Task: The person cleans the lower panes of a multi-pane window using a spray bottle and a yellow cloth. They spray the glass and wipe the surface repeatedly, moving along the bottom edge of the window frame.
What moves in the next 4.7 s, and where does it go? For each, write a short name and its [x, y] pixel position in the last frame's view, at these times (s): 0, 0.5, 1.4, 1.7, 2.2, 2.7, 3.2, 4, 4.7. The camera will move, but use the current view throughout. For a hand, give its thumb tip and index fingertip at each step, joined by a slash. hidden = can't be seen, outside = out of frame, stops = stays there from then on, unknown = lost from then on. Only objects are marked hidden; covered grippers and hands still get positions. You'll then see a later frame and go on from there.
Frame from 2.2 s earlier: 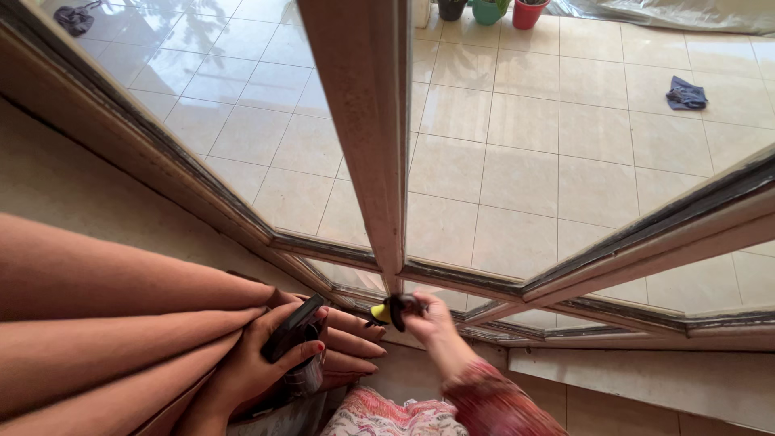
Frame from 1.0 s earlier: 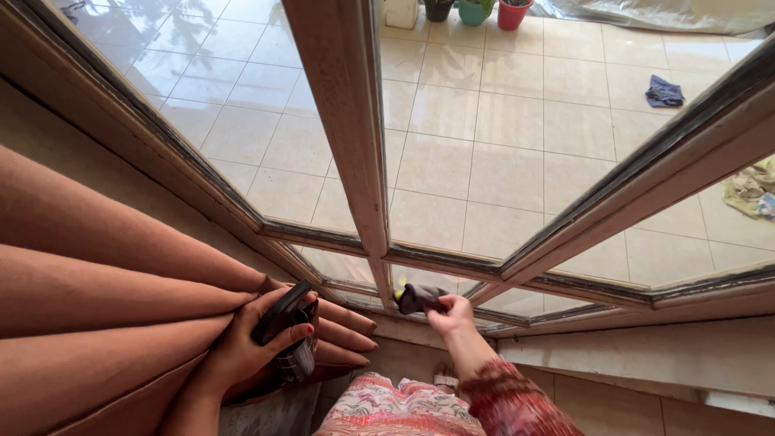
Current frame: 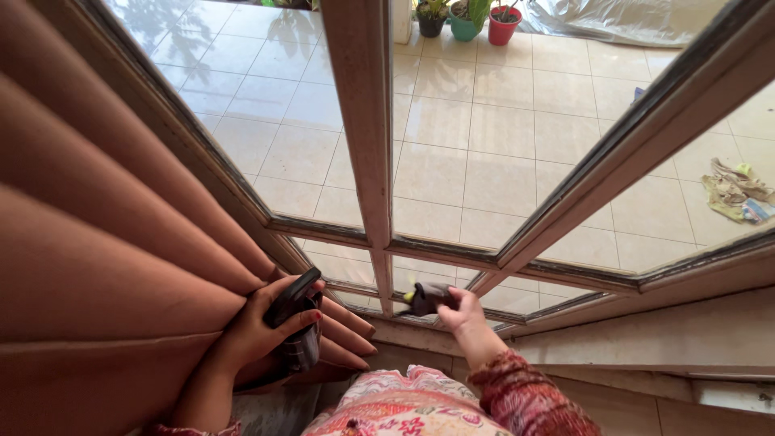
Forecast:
black spray bottle: [299, 327] [295, 332] [291, 335] [297, 335] [308, 332] [309, 326] [298, 330] [306, 336] [284, 341]
grey and yellow cloth: [430, 299] [424, 295] [433, 285] [440, 296] [441, 309] [434, 306] [434, 299] [372, 313] [330, 263]
pinkish-brown curtain: [121, 266] [116, 249] [112, 247] [123, 243] [174, 284] [166, 281] [117, 250] [73, 267] [42, 269]
left hand: [319, 315]/[318, 281] [313, 317]/[318, 286] [311, 323]/[314, 287] [317, 323]/[318, 288] [328, 321]/[328, 293] [329, 314]/[328, 287] [320, 310]/[316, 281] [323, 305]/[309, 289] [298, 315]/[291, 288]
right hand: [446, 284]/[440, 279] [437, 284]/[432, 277] [454, 277]/[450, 267] [456, 284]/[454, 279] [447, 290]/[445, 285] [451, 286]/[447, 281] [456, 287]/[452, 283] [390, 288]/[375, 297] [340, 258]/[337, 264]

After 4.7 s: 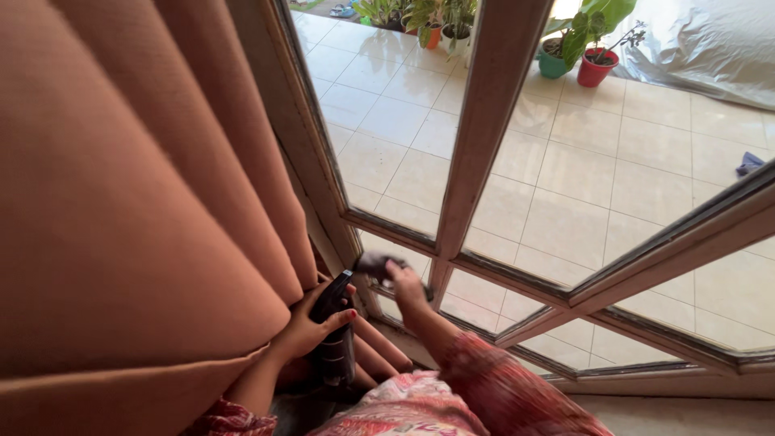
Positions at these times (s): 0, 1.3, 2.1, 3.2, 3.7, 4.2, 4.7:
grey and yellow cloth: [381, 268] [386, 269] [385, 273] [387, 279] [391, 282] [396, 284] [389, 262]
pinkish-brown curtain: [145, 218] [130, 268] [121, 280] [125, 279] [134, 286] [162, 288] [206, 295]

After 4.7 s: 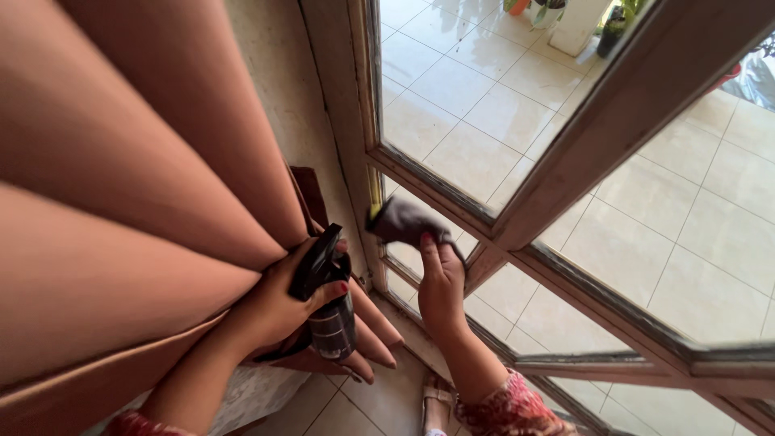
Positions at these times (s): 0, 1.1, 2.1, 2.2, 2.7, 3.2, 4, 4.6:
black spray bottle: [328, 303] [335, 319] [338, 311] stops
grey and yellow cloth: [409, 224] [403, 260] [448, 258] [440, 270] [444, 253] [407, 229] [401, 259] [402, 257]
pinkish-brown curtain: [145, 200] [162, 220] [180, 215] [180, 215] [181, 215] [180, 227] [179, 226] [186, 224]
left hand: [347, 286]/[342, 248] [353, 309]/[347, 261] [353, 306]/[346, 248] [359, 307]/[352, 256] [355, 304]/[349, 255] [355, 308]/[346, 256] [357, 309]/[353, 260] [359, 309]/[355, 261]
right hand: [430, 241]/[413, 239] [407, 252]/[394, 253] [464, 295]/[463, 283] [460, 296]/[455, 283] [470, 278]/[460, 269] [438, 239]/[420, 239] [408, 259]/[403, 275] [408, 258]/[402, 269]

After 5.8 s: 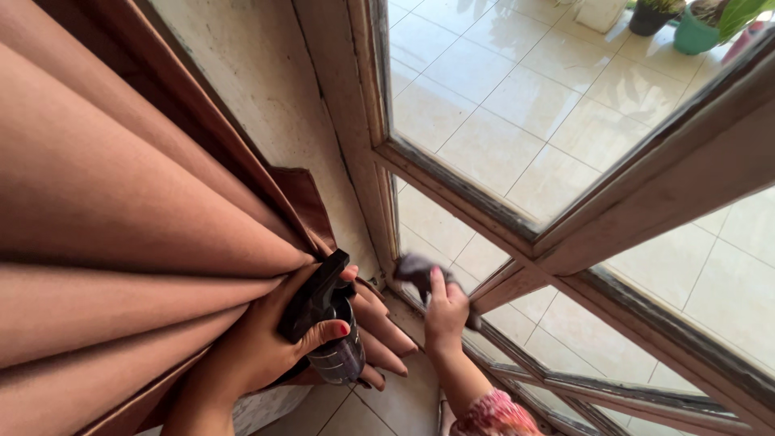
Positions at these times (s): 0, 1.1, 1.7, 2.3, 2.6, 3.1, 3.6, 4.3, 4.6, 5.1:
grey and yellow cloth: [423, 275] [418, 271] [423, 287] [444, 300] [443, 299] [489, 268] [475, 257] [385, 203] [389, 260] [391, 211]
pinkish-brown curtain: [145, 228] [146, 222] [144, 223] [149, 228] [145, 231] [143, 236] [144, 238] [142, 235] [138, 237] [134, 238]
right hand: [438, 268]/[426, 285] [419, 269]/[420, 281] [417, 276]/[419, 282] [450, 301]/[442, 319] [444, 294]/[438, 304] [472, 323]/[491, 277] [467, 327]/[484, 288] [377, 227]/[385, 204] [378, 265]/[389, 258] [392, 246]/[403, 215]

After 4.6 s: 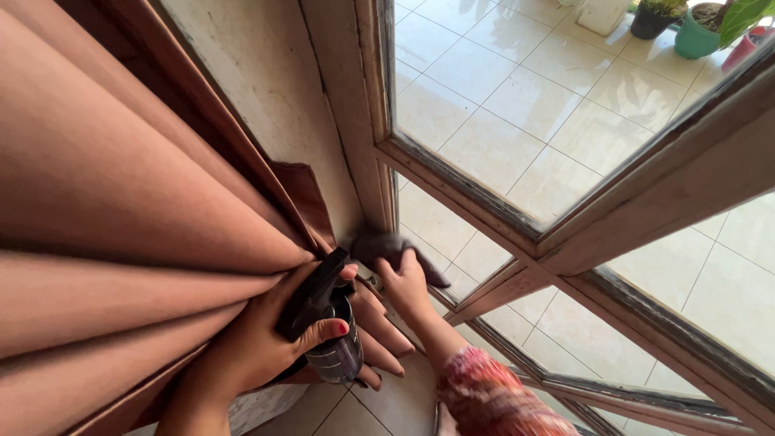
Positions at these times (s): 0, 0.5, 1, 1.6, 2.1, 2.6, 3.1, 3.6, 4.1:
grey and yellow cloth: [390, 253] [395, 204] [393, 203] [348, 198] [375, 199] [368, 221] [382, 252] [382, 224] [390, 248]
right hand: [379, 258]/[390, 251] [394, 238]/[406, 207] [410, 229]/[410, 206] [356, 192]/[354, 215] [409, 211]/[399, 204] [394, 222]/[379, 209] [403, 246]/[393, 243] [402, 223]/[387, 215] [406, 244]/[393, 238]

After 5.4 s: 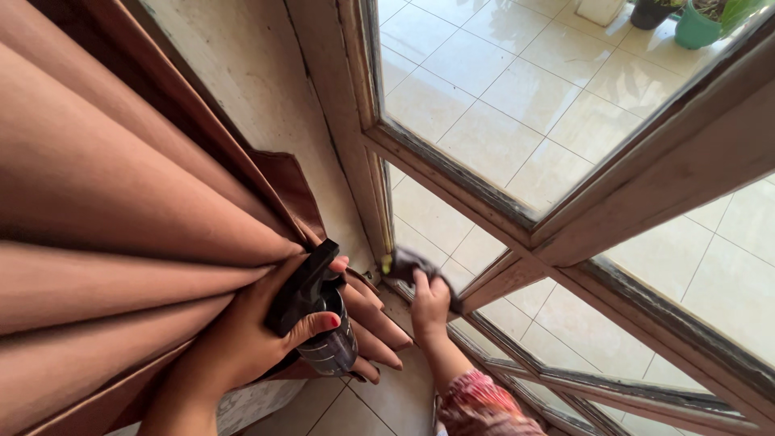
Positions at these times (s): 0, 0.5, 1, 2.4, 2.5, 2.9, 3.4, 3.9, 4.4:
black spray bottle: [321, 319] [322, 315] [321, 317] [326, 321] [322, 325] [319, 334] [305, 367] [169, 339] [91, 200]
grey and yellow cloth: [413, 268] [439, 227] [427, 286] [420, 294] [421, 294] [492, 380] [538, 395] [597, 387] [616, 328]
pinkish-brown curtain: [139, 218] [142, 219] [146, 216] [153, 237] [150, 244] [136, 263] [77, 273] outside [21, 336]
left hand: [339, 320]/[336, 263] [339, 317]/[330, 255] [338, 321]/[328, 250] [346, 321]/[324, 250] [341, 323]/[316, 254] [331, 322]/[312, 285] [316, 339]/[278, 288] [186, 250]/outside [51, 57]/[12, 16]
right hand: [420, 269]/[416, 273] [479, 257]/[470, 244] [430, 281]/[425, 286] [425, 287]/[419, 294] [428, 292]/[421, 294] [495, 386]/[504, 387] [530, 428]/[554, 403] [587, 420]/[626, 390] [593, 355]/[640, 329]

